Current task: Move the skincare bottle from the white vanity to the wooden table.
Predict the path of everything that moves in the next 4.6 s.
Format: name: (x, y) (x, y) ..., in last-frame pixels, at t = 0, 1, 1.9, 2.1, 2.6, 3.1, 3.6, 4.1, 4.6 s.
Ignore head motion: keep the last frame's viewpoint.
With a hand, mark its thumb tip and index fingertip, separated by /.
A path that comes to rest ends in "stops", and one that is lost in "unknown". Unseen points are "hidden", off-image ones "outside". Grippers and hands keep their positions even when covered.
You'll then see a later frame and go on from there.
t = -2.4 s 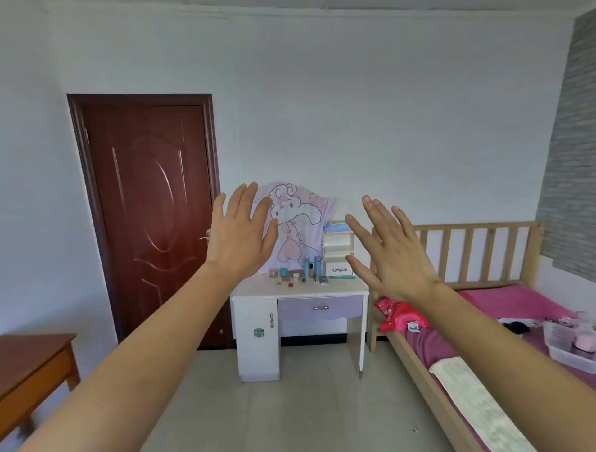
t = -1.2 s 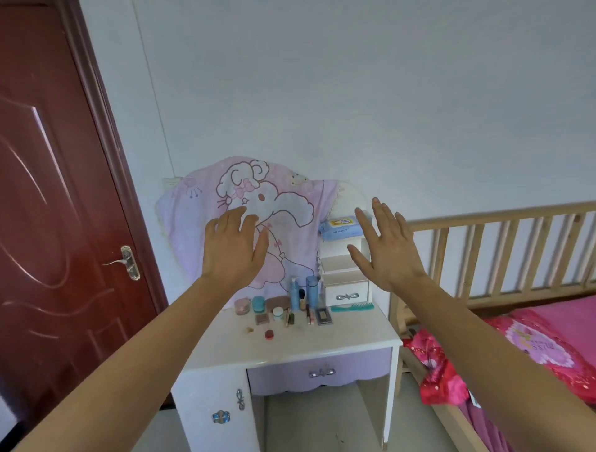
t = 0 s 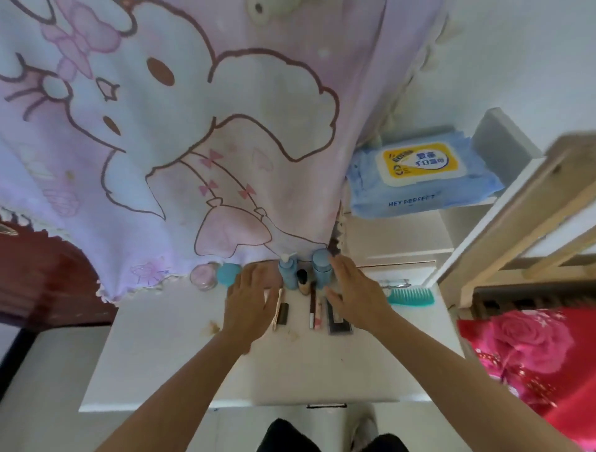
blue pump bottle: (289, 272) (272, 274) outside outside outside hidden outside outside outside
blue bottle with round cap: (322, 267) (328, 278) outside outside outside outside outside outside outside
left hand: (276, 288)/(268, 272) (273, 273)/(262, 264) outside unknown
right hand: (325, 286)/(331, 254) (310, 277)/(318, 253) outside outside outside outside outside outside outside

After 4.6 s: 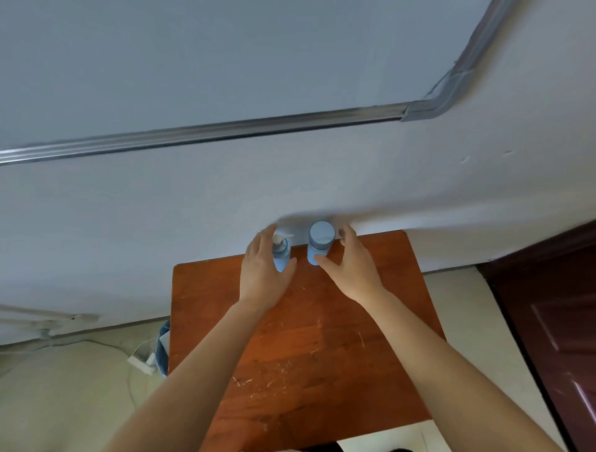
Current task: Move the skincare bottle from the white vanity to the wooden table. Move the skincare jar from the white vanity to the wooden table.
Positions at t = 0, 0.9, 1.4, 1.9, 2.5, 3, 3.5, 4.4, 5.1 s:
left hand: (293, 258)/(273, 226) outside unknown
right hand: (316, 256)/(340, 222) outside unknown

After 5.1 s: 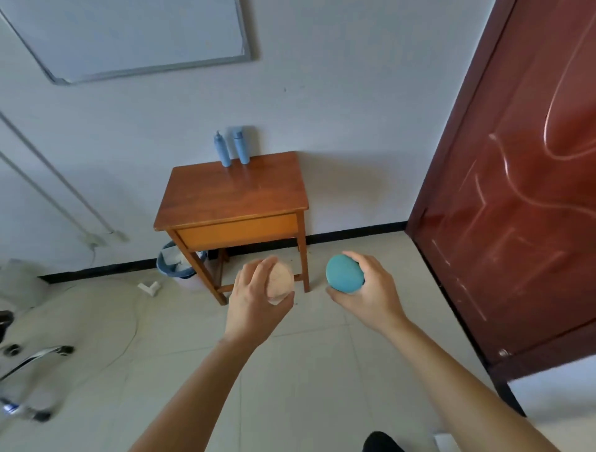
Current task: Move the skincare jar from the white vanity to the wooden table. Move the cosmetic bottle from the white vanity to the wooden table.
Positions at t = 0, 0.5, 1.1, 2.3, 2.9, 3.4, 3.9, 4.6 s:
round pink jar: (278, 281) (240, 207) (201, 177) (212, 165) stops
round teal jar: (345, 273) (280, 201) (238, 168) (234, 164) stops
left hand: (294, 295)/(274, 257) (249, 208)/(236, 188) (208, 174)/(197, 161) (208, 161)/(202, 151) (258, 118)/(264, 107) (433, 223)/(471, 200) outside outside
right hand: (327, 293)/(342, 256) (276, 208)/(274, 184) (230, 170)/(233, 154) (225, 157)/(241, 150) (295, 121)/(310, 111) (489, 380)/(569, 411) unknown

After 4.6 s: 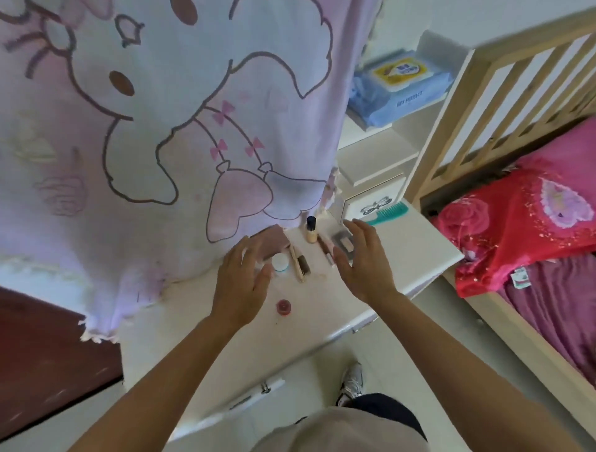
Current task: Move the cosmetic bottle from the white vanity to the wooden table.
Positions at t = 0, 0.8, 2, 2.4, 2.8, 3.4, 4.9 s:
small white-lidded jar: (280, 264) (283, 261) outside hidden hidden hidden hidden
beige foundation bottle with black cap: (311, 229) (311, 230) outside hidden hidden hidden hidden
left hand: (267, 263)/(259, 241) (289, 269)/(281, 253) unknown
right hand: (337, 248)/(348, 226) (305, 236)/(312, 224) outside unknown

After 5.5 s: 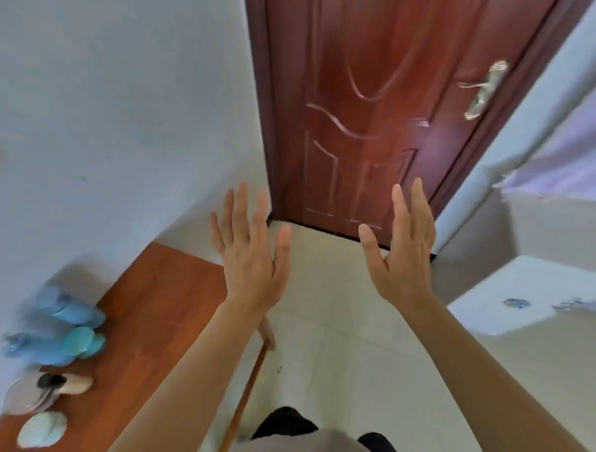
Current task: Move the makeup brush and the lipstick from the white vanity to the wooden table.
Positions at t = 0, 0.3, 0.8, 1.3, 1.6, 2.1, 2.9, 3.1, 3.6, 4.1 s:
left hand: (280, 224)/(263, 193) outside/(584, 195) outside outside outside outside outside outside outside outside
right hand: (368, 226)/(398, 188) outside outside outside outside outside outside outside outside outside

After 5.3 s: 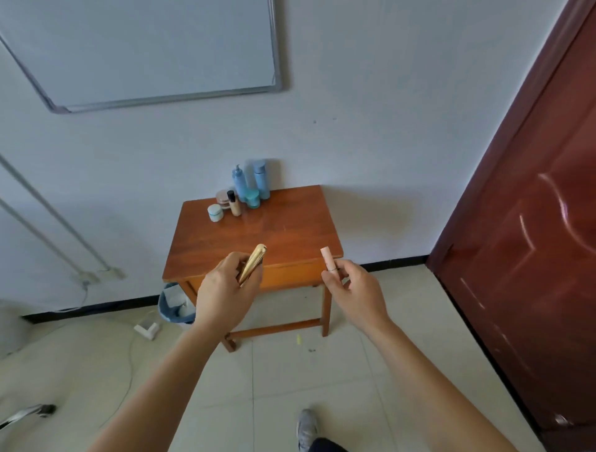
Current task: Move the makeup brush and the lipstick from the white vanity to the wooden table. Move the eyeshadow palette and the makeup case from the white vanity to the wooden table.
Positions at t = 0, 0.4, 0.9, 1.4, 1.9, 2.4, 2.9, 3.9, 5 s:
gold makeup brush and dark tube: (251, 264) (226, 176) (240, 175) (247, 208) (244, 209) (243, 210) (236, 181) hidden hidden
pale pink lipstick tube: (329, 261) (281, 171) (278, 166) (282, 206) (278, 210) (267, 206) (259, 184) hidden hidden
left hand: (260, 267)/(256, 263) (234, 179)/(230, 181) (244, 177)/(243, 177) (252, 207)/(249, 213) (250, 211)/(244, 213) (243, 214)/(235, 215) (231, 175)/(225, 167) (489, 260)/(524, 222) unknown
right hand: (325, 271)/(326, 269) (279, 178)/(281, 178) (275, 172)/(279, 173) (281, 210)/(285, 210) (276, 215)/(280, 215) (266, 210)/(273, 207) (275, 174)/(287, 167) (549, 411)/outside unknown

